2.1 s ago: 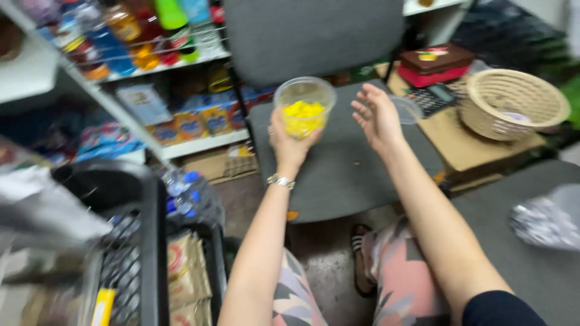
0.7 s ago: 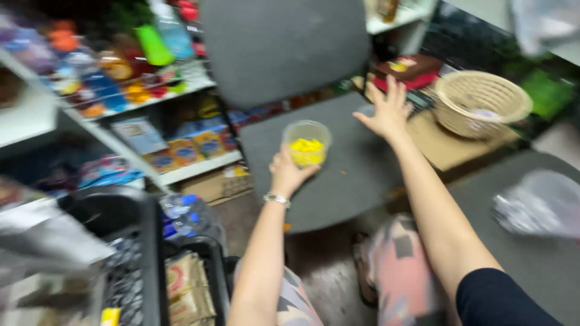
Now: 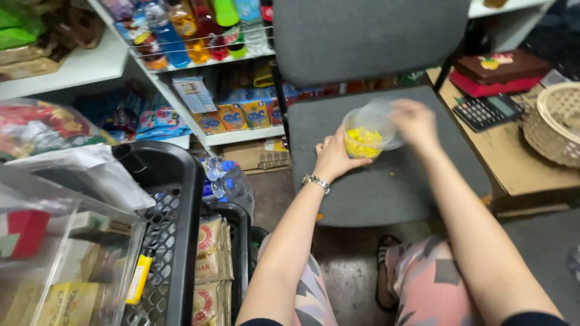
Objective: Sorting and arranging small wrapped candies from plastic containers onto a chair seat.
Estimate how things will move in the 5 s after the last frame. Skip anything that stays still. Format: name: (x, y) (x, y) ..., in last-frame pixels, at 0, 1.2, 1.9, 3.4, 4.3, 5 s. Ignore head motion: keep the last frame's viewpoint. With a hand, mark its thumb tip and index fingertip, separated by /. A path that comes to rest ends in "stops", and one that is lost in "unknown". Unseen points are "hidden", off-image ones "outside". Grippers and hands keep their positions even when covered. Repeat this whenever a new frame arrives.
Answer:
clear tub of yellow candies: (365, 136) (366, 143) (366, 152) (407, 94) stops
clear round plastic lid: (381, 124) (367, 129) (370, 129) (409, 85) stops
left hand: (373, 163)/(344, 124) (361, 150)/(360, 119) (356, 111)/(356, 111) (323, 141)/(323, 126) (330, 146)/(326, 137) (332, 146)/(328, 135)
right hand: (391, 115)/(393, 104) (383, 115)/(370, 113) (366, 112)/(377, 90) (329, 165)/(323, 158) (383, 131)/(390, 137) outside

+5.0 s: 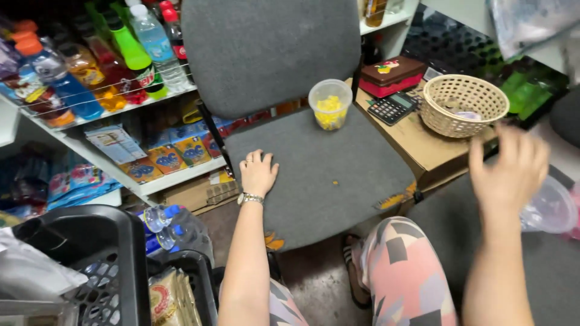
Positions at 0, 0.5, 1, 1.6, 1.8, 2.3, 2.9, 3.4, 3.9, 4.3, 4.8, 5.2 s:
clear tub for black-and-white candies: (547, 206) (448, 181) (289, 147) (304, 163) (308, 162) (287, 149) (261, 145) (288, 162) (268, 151) (268, 140) (393, 91) (382, 107)
clear round plastic lid: (553, 205) (469, 164) (303, 136) (317, 159) (326, 154) (360, 128) (368, 131) (363, 130) stops
pile of black-and-white wrapped candies: hidden (439, 190) (284, 156) (296, 166) (302, 166) (285, 155) (261, 155) (295, 166) (294, 170) stops
left hand: (277, 165)/(271, 155) (307, 155)/(307, 146) (269, 142)/(259, 130) (273, 149)/(290, 144) (273, 150)/(296, 149) (250, 150)/(275, 142) (228, 151)/(246, 147) (279, 148)/(262, 140) (266, 145)/(243, 129) (243, 144)/(234, 139) (275, 153)/(273, 147) (263, 163)/(269, 153)
right hand: (479, 139)/(498, 127) (481, 168)/(476, 146) (293, 109)/(281, 110) (301, 130)/(301, 139) (310, 131)/(316, 139) (350, 130)/(369, 134) (348, 117)/(346, 115) (306, 137)/(300, 145) (307, 157)/(303, 154) (306, 139)/(295, 129) (370, 106)/(374, 107) (341, 125)/(341, 122)

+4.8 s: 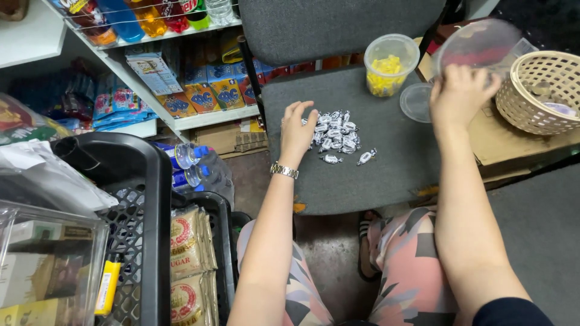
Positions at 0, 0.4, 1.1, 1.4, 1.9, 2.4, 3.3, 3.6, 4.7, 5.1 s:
clear tub for black-and-white candies: (477, 59) (456, 77) (443, 82) stops
pile of black-and-white wrapped candies: (336, 134) (336, 134) (340, 148) (342, 153) (350, 161) stops
black-and-white wrapped candy: hidden hidden hidden hidden hidden (356, 128) (343, 109) (329, 121) (317, 118) (317, 118)
black-and-white wrapped candy: hidden hidden hidden hidden hidden hidden (325, 137) (320, 129) stops
left hand: (315, 111)/(314, 104) (299, 119)/(307, 110) (319, 137)/(327, 133) (323, 120)/(325, 113) (331, 141)/(340, 135) (322, 147)/(326, 136) (329, 142)/(327, 133) (321, 136)/(315, 129) (313, 121)/(314, 119) (309, 116)/(311, 114)
right hand: (440, 74)/(444, 76) (397, 92)/(398, 87) (352, 133)/(345, 129) (334, 113)/(326, 114) (347, 141)/(339, 140) (355, 136)/(346, 124) (347, 112)/(350, 106) (331, 124)/(331, 124) (324, 130)/(323, 120) (324, 129)/(324, 118)

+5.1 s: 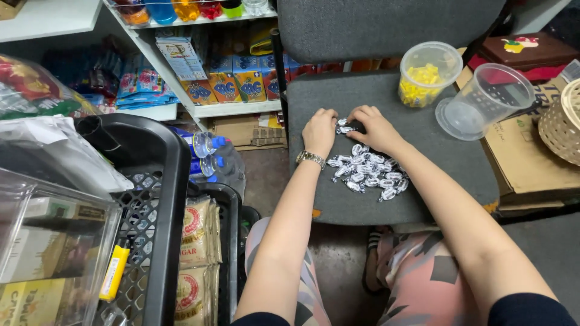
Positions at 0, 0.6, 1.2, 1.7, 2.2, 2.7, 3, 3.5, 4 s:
black-and-white wrapped candy: (343, 122) (343, 119) (345, 121) (344, 122) (362, 118) (349, 116) stops
black-and-white wrapped candy: hidden hidden hidden hidden hidden hidden hidden (369, 142) (370, 123)
left hand: (333, 119)/(336, 117) (335, 124)/(339, 124) (336, 116)/(333, 120) (341, 134)/(339, 129) (345, 133)/(343, 128) (342, 128)/(342, 122) (344, 127)/(339, 120) (350, 136)/(348, 136) (353, 139)/(351, 137)
right hand: (348, 135)/(350, 123) (346, 131)/(350, 125) (358, 122)/(364, 124) (350, 125)/(339, 113) (367, 119)/(361, 110) (353, 117)/(349, 110) (361, 112)/(351, 100) (370, 146)/(367, 140) (374, 124)/(369, 119)

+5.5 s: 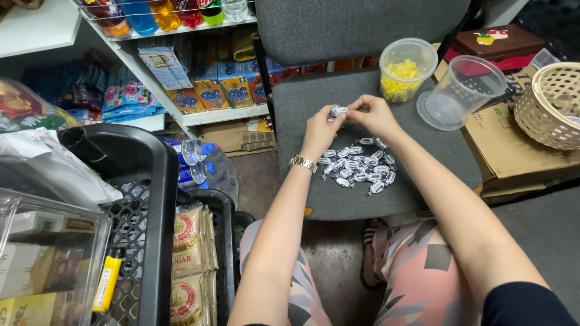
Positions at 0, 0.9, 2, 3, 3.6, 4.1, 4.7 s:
black-and-white wrapped candy: (339, 110) (338, 118) (335, 125) stops
black-and-white wrapped candy: hidden hidden hidden (358, 127) (341, 112) stops
left hand: (345, 116)/(339, 108) (336, 134)/(338, 102) (333, 132)/(329, 132) (333, 127)/(332, 125) (340, 119)/(340, 105) (339, 108)/(338, 98) (337, 108)/(336, 102)
right hand: (344, 114)/(347, 110) (340, 129)/(337, 123) (342, 130)/(343, 125) (356, 133)/(353, 122) (349, 117)/(349, 109) (346, 116)/(346, 106) (347, 114)/(343, 105)

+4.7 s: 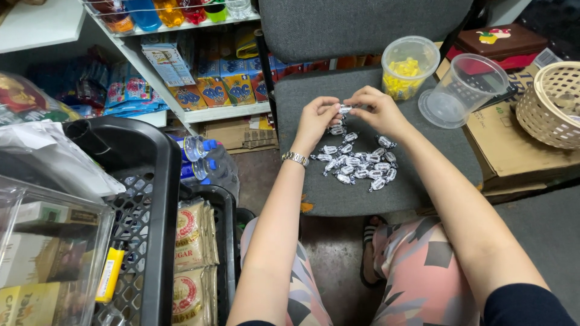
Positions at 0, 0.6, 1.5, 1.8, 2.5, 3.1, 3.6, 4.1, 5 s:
black-and-white wrapped candy: (350, 137) (350, 137) (349, 139) (358, 125) (358, 126) (349, 117) stops
black-and-white wrapped candy: hidden hidden hidden hidden hidden hidden (364, 156) (364, 127) (356, 126)
left hand: (338, 105)/(338, 99) (336, 120)/(338, 114) (334, 130)/(336, 121) (333, 131)/(334, 121) (333, 130)/(333, 121) (333, 131)/(334, 122) (332, 129)/(332, 120) (333, 128)/(332, 120) (334, 131)/(336, 122)
right hand: (348, 112)/(345, 102) (359, 115)/(358, 113) (350, 146)/(346, 136) (361, 131)/(358, 122) (363, 132)/(357, 124) (353, 121)/(352, 116) (362, 164)/(359, 153) (363, 130)/(357, 120) (357, 131)/(359, 124)

